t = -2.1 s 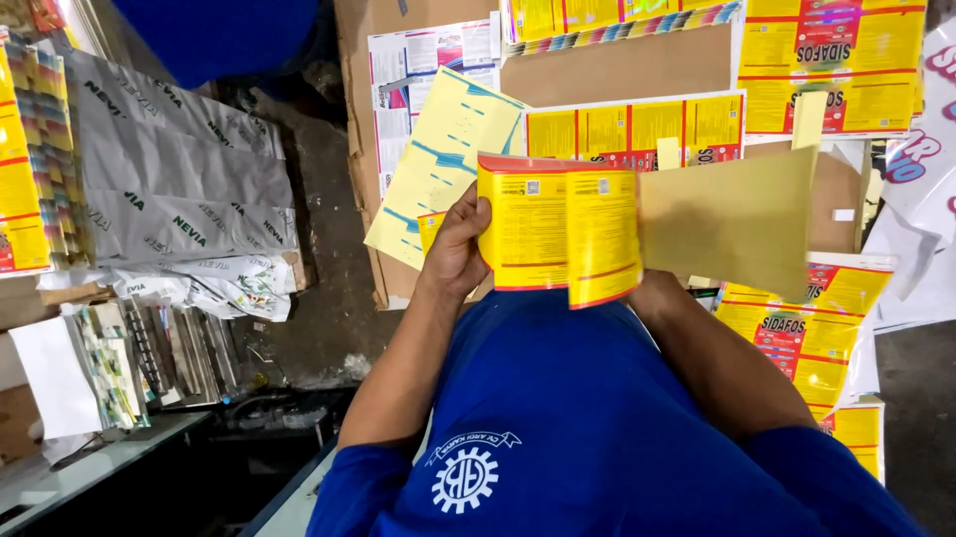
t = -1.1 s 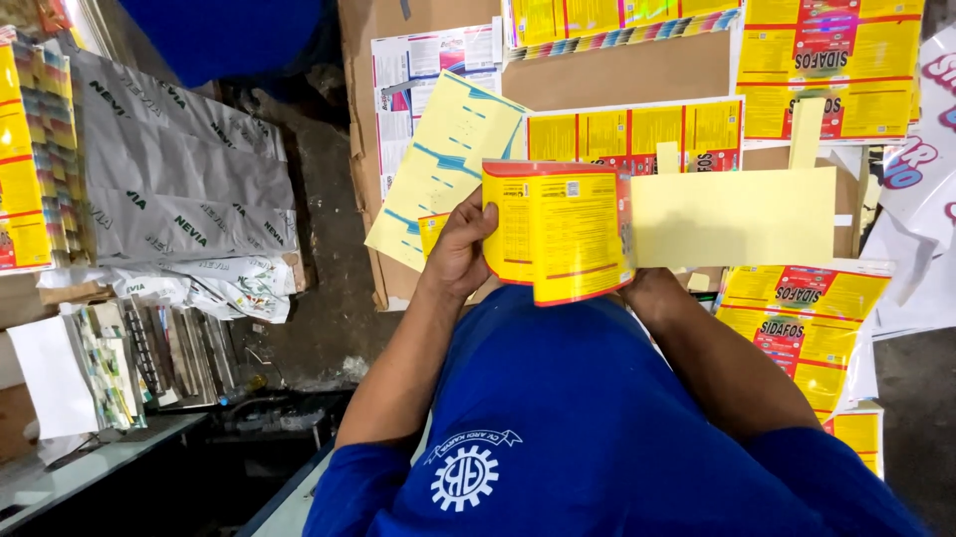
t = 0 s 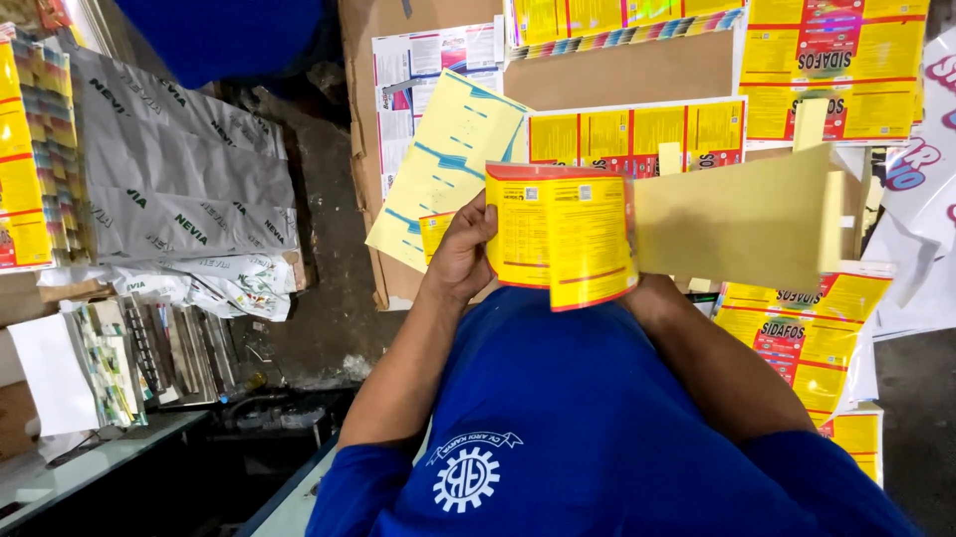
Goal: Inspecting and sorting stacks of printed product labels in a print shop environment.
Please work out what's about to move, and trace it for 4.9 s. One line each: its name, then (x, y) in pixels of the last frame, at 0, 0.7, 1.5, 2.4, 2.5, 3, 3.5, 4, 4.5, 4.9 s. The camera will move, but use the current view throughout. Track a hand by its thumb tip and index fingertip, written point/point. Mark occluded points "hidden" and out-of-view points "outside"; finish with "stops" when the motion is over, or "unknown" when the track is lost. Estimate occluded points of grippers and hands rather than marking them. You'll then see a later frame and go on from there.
left hand: (495, 211)/(516, 183) (489, 208)/(512, 183) (501, 218)/(519, 193) (503, 222)/(521, 198) (503, 221)/(523, 199) (504, 221)/(524, 199) (505, 221)/(527, 197) (504, 222)/(526, 197) (499, 222)/(521, 198) (499, 225)/(516, 206)
right hand: (634, 220)/(600, 218) (645, 238)/(616, 233) (607, 254)/(593, 237) (581, 272)/(568, 239) (581, 271)/(568, 238) (590, 257)/(576, 228) (633, 277)/(616, 252) (633, 280)/(614, 256) (583, 239)/(565, 217) (580, 233)/(562, 214)

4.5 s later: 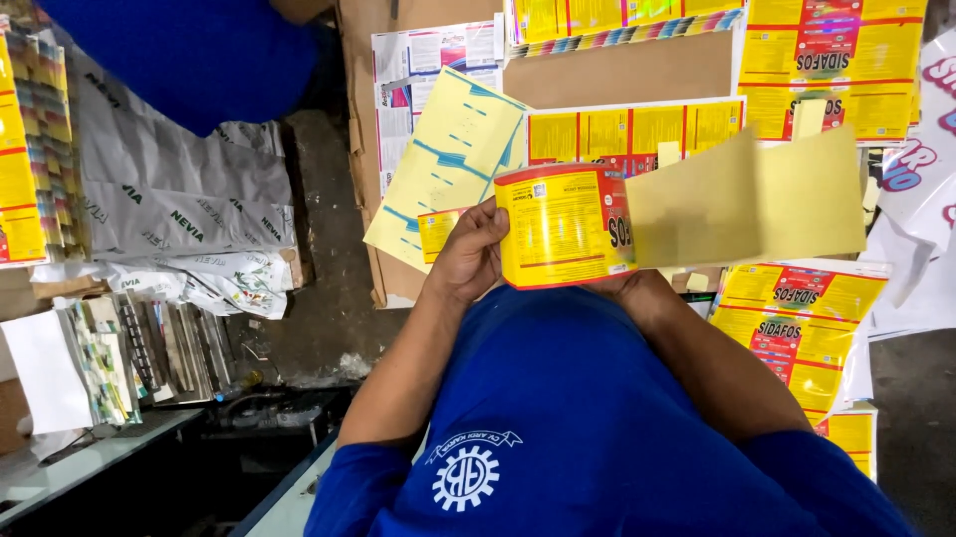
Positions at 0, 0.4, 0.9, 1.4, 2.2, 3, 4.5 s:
left hand: (504, 216)/(526, 193) (504, 219)/(521, 201) (497, 209)/(524, 197) (477, 201)/(507, 189) (488, 207)/(513, 194) (487, 203)/(518, 191) (484, 201)/(527, 191)
right hand: (588, 237)/(570, 214) (585, 230)/(567, 211) (587, 214)/(561, 206) (599, 205)/(559, 203) (610, 204)/(565, 206) (606, 203)/(561, 200) (597, 205)/(554, 206)

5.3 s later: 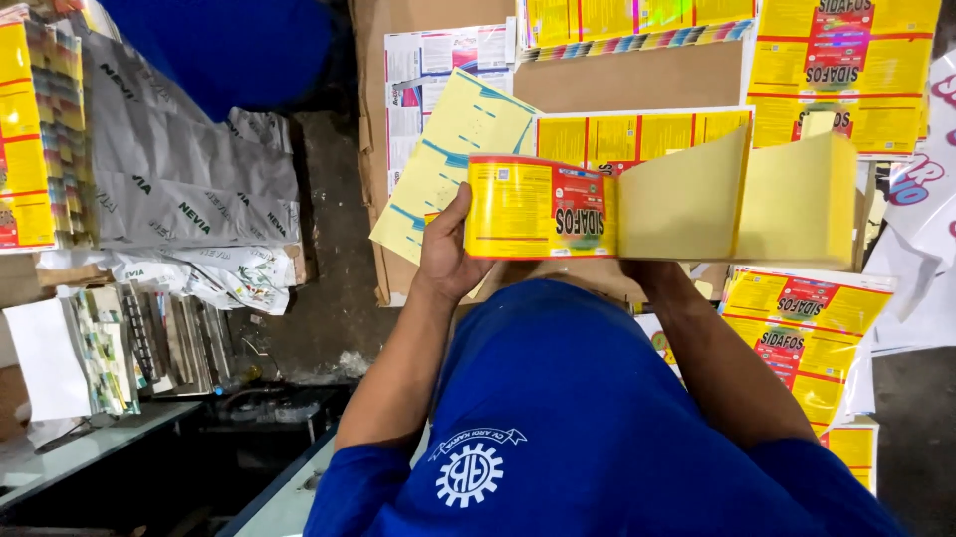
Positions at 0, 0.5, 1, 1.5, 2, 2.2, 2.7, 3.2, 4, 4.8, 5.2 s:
stack of yellow SIDAFOS labels: (592, 210) (596, 205) (564, 196) (543, 206) (533, 214) (521, 221) (511, 217) (508, 219) (509, 208) (519, 203) (519, 205)
left hand: (459, 186)/(499, 170) (446, 195)/(514, 187) (470, 206)/(481, 195) (454, 213)/(473, 194) (443, 193)/(479, 183) (451, 169)/(501, 172) (488, 187)/(519, 181) (471, 173)/(478, 156) (479, 160)/(497, 144) (451, 178)/(473, 169) (441, 194)/(467, 187)
right hand: (638, 167)/(622, 179) (669, 147)/(683, 157) (679, 162)/(658, 159) (675, 188)/(633, 150) (630, 200)/(616, 162) (606, 209)/(584, 184) (607, 178)/(573, 161) (632, 177)/(587, 162) (623, 174)/(594, 161) (633, 168)/(590, 160) (624, 174)/(585, 165)

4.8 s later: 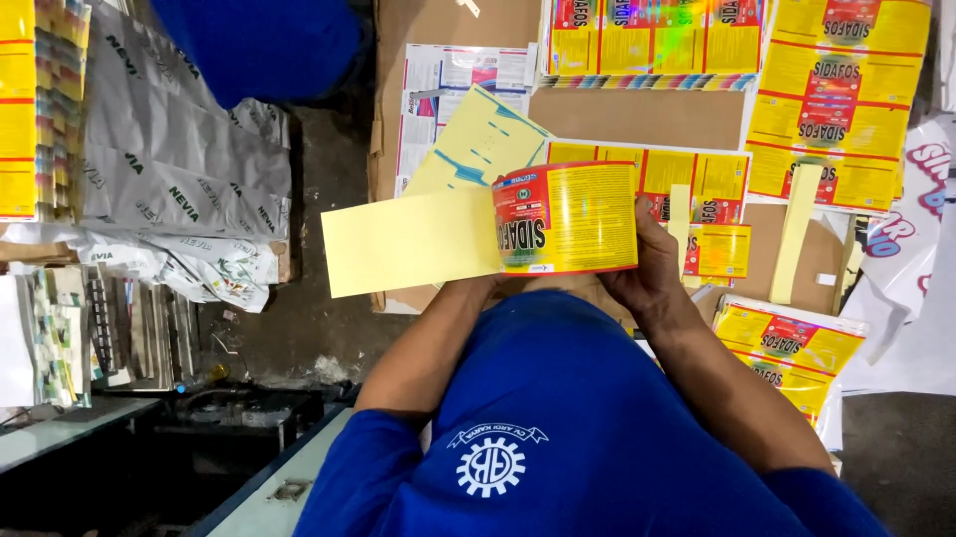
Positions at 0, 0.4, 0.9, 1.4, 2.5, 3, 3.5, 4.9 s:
stack of yellow SIDAFOS labels: (530, 222) (530, 225) (528, 223) (530, 226) (529, 235) (528, 238) stops
left hand: (465, 193)/(487, 186) (455, 208)/(479, 204) (450, 237)/(475, 233) (461, 233)/(489, 232) (468, 172)/(499, 174) (480, 181)/(497, 179) (482, 196)/(506, 190) (491, 193)/(511, 195)
right hand: (644, 197)/(604, 186) (635, 203)/(599, 191) (633, 207)/(597, 195) (643, 201)/(601, 189) (651, 207)/(612, 191) (644, 215)/(606, 198) (640, 206)/(597, 193) (636, 218)/(595, 205)

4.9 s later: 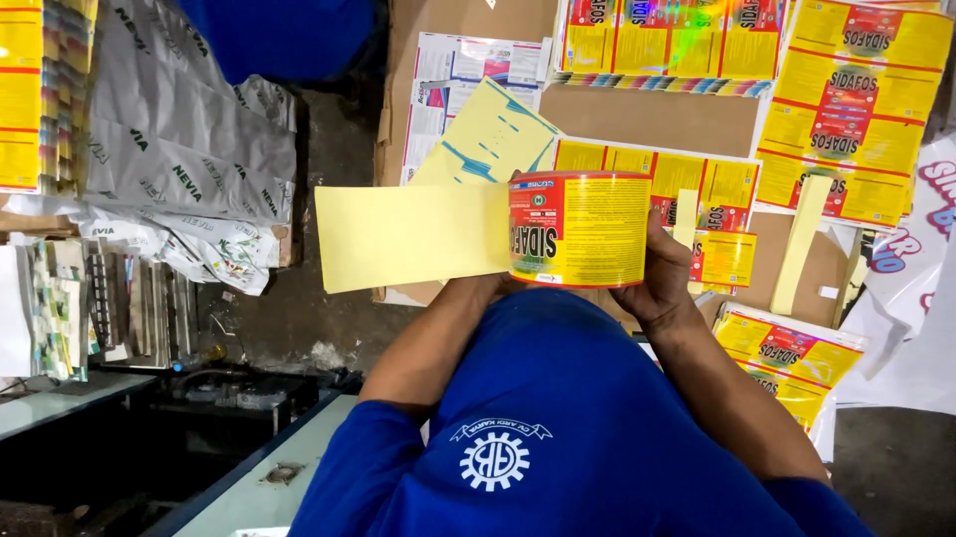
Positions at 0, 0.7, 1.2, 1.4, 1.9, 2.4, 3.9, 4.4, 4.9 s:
stack of yellow SIDAFOS labels: (538, 230) (536, 230) (536, 228) (534, 227) (536, 227) (535, 223) (585, 245) (554, 234) (539, 218)
left hand: (508, 180)/(528, 183) (498, 188)/(526, 188) (496, 192)/(526, 188) (494, 194)/(521, 188) (465, 216)/(487, 208) (494, 190)/(510, 180) (520, 218)/(513, 212) (490, 241)/(480, 227) (486, 231)/(472, 218)
right hand: (657, 213)/(615, 198) (648, 217)/(614, 197) (641, 219)/(609, 201) (646, 214)/(605, 199) (645, 223)/(610, 200) (644, 225)/(610, 205) (654, 269)/(674, 250) (612, 251)/(624, 237) (608, 240)/(621, 224)

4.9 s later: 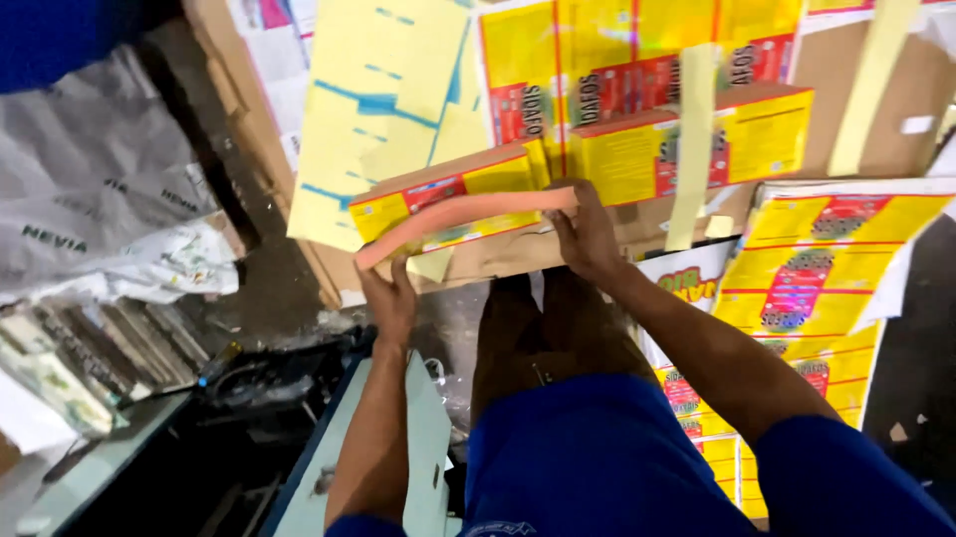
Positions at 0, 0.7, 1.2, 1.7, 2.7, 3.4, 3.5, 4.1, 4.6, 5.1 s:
stack of yellow SIDAFOS labels: (465, 212) (725, 163) (714, 152) (714, 156) (711, 154) (726, 136) (732, 136) (717, 138) (717, 138) (710, 133)
left hand: (404, 251)/(382, 239) (659, 188)/(632, 158) (651, 176)/(622, 145) (632, 166)/(614, 150) (633, 169)/(660, 98) (779, 119)/(787, 56) (789, 123)/(797, 65) (781, 69)/(761, 47) (727, 94)/(691, 88) (717, 159)/(719, 54)
right hand: (560, 211)/(570, 183) (822, 168)/(856, 122) (815, 147)/(833, 107) (825, 160)/(832, 120) (827, 174)/(835, 127) (798, 186)/(815, 166) (803, 167)/(819, 152) (808, 165)/(808, 143) (725, 197)/(729, 185) (695, 190)/(698, 186)

